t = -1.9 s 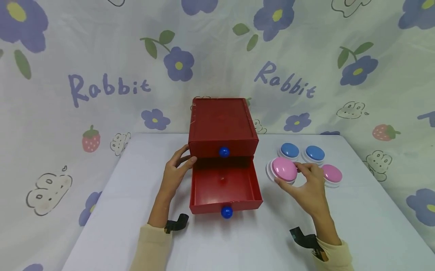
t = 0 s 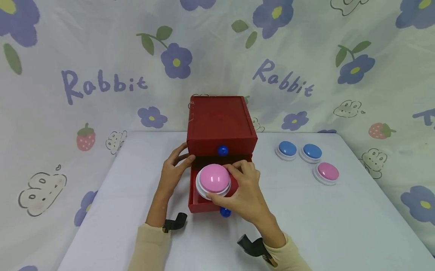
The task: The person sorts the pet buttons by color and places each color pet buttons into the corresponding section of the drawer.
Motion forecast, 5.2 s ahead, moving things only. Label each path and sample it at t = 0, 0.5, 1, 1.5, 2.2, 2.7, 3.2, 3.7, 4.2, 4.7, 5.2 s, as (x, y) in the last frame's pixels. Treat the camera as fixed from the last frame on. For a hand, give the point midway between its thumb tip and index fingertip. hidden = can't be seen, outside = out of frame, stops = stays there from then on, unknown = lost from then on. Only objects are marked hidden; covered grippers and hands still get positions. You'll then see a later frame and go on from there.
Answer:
pink pet button: (213, 181) (212, 190) stops
pink pet button: (327, 173) (327, 173) (327, 173) (327, 173) (327, 173) (329, 172) (329, 173) (328, 172) (328, 171) (315, 169) (301, 170)
right hand: (208, 184) (209, 182) (237, 171) (268, 171) (301, 168) (319, 169) (326, 173) (327, 177) (327, 175) (313, 174) (299, 174)

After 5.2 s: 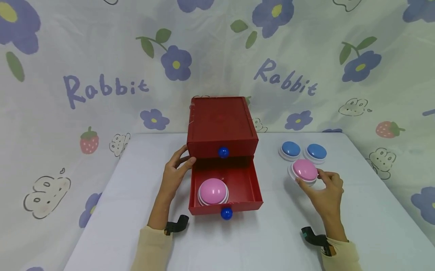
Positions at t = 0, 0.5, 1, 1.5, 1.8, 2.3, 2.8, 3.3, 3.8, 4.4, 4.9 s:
pink pet button: (304, 172) (293, 173) (279, 175) (262, 177) (253, 178) (237, 182) (233, 181) stops
red drawer with blue knob: (225, 189) (225, 189) (225, 189) (225, 189) (225, 189) (225, 189) (225, 189) (225, 189) (225, 189) (226, 186) (226, 180)
right hand: (302, 176) (290, 178) (279, 180) (263, 182) (255, 182) (242, 182) (247, 184) (251, 202) (221, 224) (218, 216) (218, 207)

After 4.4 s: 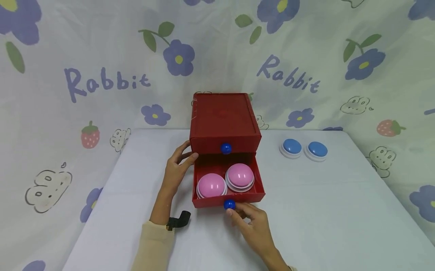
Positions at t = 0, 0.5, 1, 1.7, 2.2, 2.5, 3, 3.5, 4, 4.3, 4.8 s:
red drawer with blue knob: (228, 182) (227, 177) (226, 175) (225, 166) (225, 165) (225, 162) stops
right hand: (220, 212) (220, 203) (219, 198) (217, 184) (217, 177) (217, 174) (217, 172) (216, 169) (216, 169) (218, 176) (216, 180)

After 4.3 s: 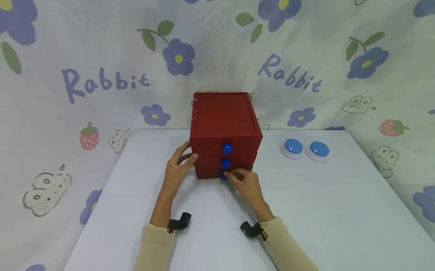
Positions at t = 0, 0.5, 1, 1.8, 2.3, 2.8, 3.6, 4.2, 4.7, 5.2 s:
red drawer with blue knob: (223, 172) (226, 173) (225, 178) (227, 185) (226, 188) (226, 192) (227, 196) stops
right hand: (219, 177) (217, 181) (217, 189) (218, 203) (219, 210) (219, 218) (221, 226) (222, 228) (252, 221) (289, 174)

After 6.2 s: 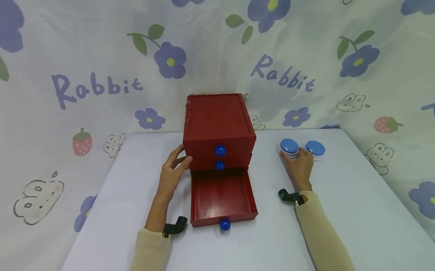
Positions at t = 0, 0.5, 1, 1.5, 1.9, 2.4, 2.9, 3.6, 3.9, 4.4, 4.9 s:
blue pet button: (289, 148) (288, 149) (286, 154) (282, 164) (278, 171) (268, 176) (259, 181) (241, 189) (230, 192) (220, 194) (209, 204)
right hand: (285, 152) (284, 153) (283, 157) (279, 168) (275, 175) (265, 182) (256, 186) (236, 194) (225, 198) (214, 200) (207, 201)

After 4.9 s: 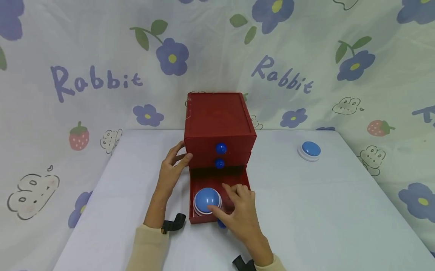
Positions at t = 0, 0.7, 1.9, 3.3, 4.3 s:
right hand: (207, 199) (272, 174) (306, 158) (309, 151) (305, 157)

